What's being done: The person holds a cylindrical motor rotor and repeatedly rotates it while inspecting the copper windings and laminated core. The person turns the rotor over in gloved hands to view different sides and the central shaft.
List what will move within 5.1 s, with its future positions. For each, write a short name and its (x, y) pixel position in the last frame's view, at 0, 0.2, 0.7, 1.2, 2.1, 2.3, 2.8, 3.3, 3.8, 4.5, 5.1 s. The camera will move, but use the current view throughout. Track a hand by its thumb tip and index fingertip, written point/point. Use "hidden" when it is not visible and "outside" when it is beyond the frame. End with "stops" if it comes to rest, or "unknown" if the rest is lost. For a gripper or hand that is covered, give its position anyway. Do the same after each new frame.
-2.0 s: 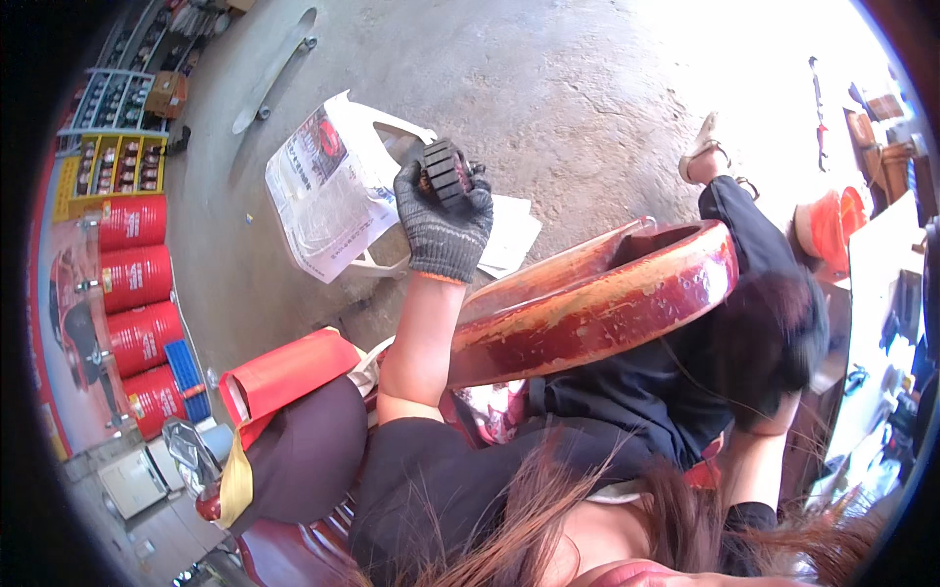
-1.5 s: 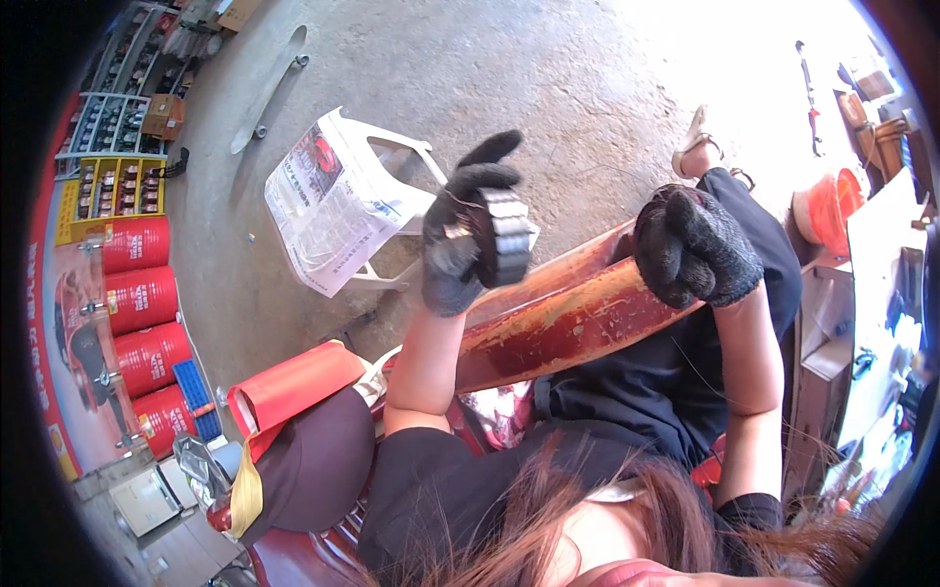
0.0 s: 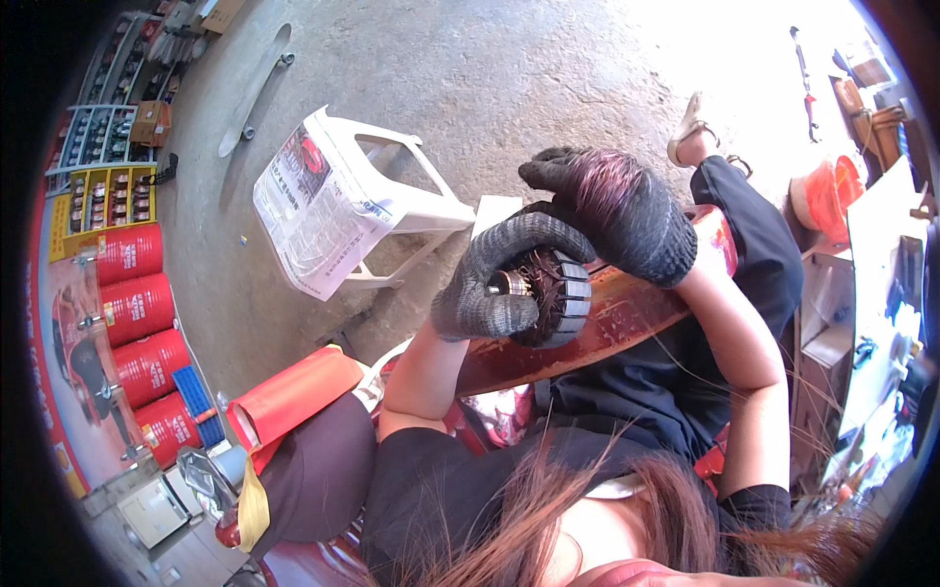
cylindrical motor rotor with copper windings: (546, 296) (542, 293) (534, 244) (548, 248) (549, 237) (548, 235) (536, 223) (533, 222) (532, 222) (533, 220) (521, 213)
coiled bundle of copper wire: (605, 181) (627, 166) (631, 170) hidden hidden hidden (661, 200) (665, 212) (646, 223) (653, 254) (685, 227)
left hand: (541, 320)/(580, 244) (520, 321)/(569, 239) (531, 243)/(536, 186) (569, 271)/(545, 193) (530, 219)/(543, 183) (538, 231)/(545, 184) (557, 239)/(524, 171) (556, 242)/(517, 171) (558, 242)/(521, 173) (554, 232)/(513, 168) (518, 204)/(499, 166)
right hand: (549, 211)/(525, 170) (584, 187)/(556, 170) (596, 170)/(570, 202) (607, 157)/(585, 216) (607, 154)/(585, 216) (610, 152)/(586, 211) (615, 203)/(597, 207) (600, 227)/(592, 193) (575, 244)/(566, 218) (576, 271)/(563, 258) (608, 231)/(613, 206)

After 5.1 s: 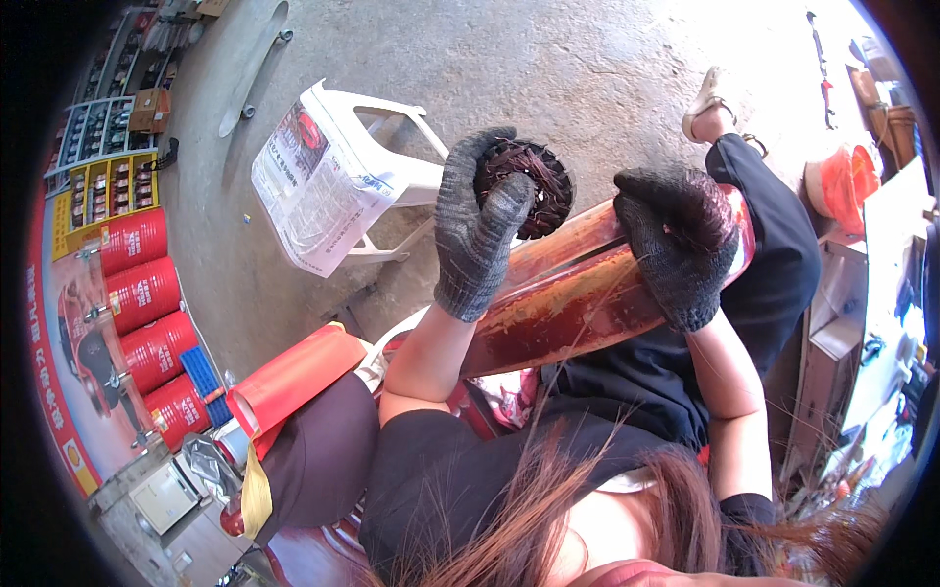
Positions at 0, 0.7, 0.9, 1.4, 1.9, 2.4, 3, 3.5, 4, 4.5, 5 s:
cylindrical motor rotor with copper windings: (526, 188) (538, 195) (540, 196) (546, 198) (548, 201) (563, 212) (537, 190) (545, 196) (543, 194) (534, 185) (537, 189)
coiled bundle of copper wire: (705, 210) (657, 198) (663, 195) (682, 175) (642, 183) (664, 169) (661, 189) (660, 183) (689, 166) (656, 183) (645, 177)
left hand: (523, 179)/(502, 137) (563, 202)/(532, 150) (566, 205)/(533, 147) (573, 216)/(534, 149) (578, 218)/(544, 151) (586, 229)/(556, 158) (527, 172)/(521, 143) (548, 183)/(530, 149) (537, 175)/(525, 149) (561, 189)/(514, 140) (579, 214)/(513, 139)
right hand: (621, 210)/(627, 183) (579, 213)/(571, 197) (587, 206)/(583, 194) (613, 189)/(615, 174) (583, 214)/(589, 197) (618, 189)/(615, 186) (588, 217)/(585, 190) (588, 207)/(588, 186) (620, 174)/(617, 156) (575, 202)/(577, 186) (576, 205)/(580, 185)

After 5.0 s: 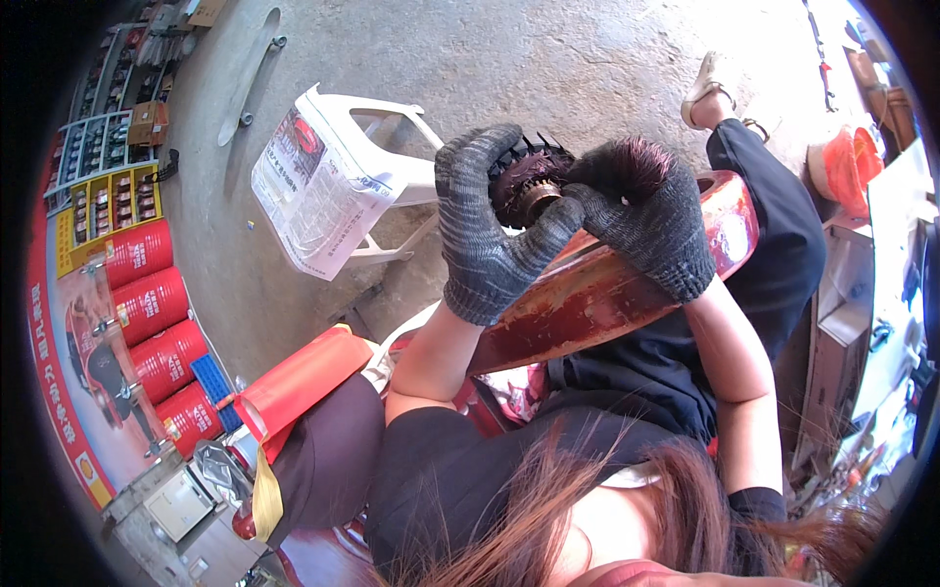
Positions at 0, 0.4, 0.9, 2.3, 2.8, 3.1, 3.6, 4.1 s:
cylindrical motor rotor with copper windings: (530, 183) (531, 186) (539, 186) (494, 247) (517, 244) (519, 244) (549, 229) (519, 201)
coiled bundle of copper wire: (640, 166) (636, 165) (646, 176) hidden (643, 281) (636, 274) (682, 280) hidden
left hand: (574, 207)/(503, 134) (575, 207)/(508, 136) (573, 207)/(515, 140) (392, 233)/(504, 173) (465, 244)/(520, 166) (483, 241)/(528, 168) (518, 183)/(568, 171) (462, 154)/(538, 148)
right hand: (571, 198)/(574, 177) (568, 204)/(577, 177) (577, 209)/(583, 189) (709, 164)/(665, 151) (628, 228)/(573, 279) (636, 268)/(581, 297) (703, 330)/(633, 295) (781, 86)/(739, 6)

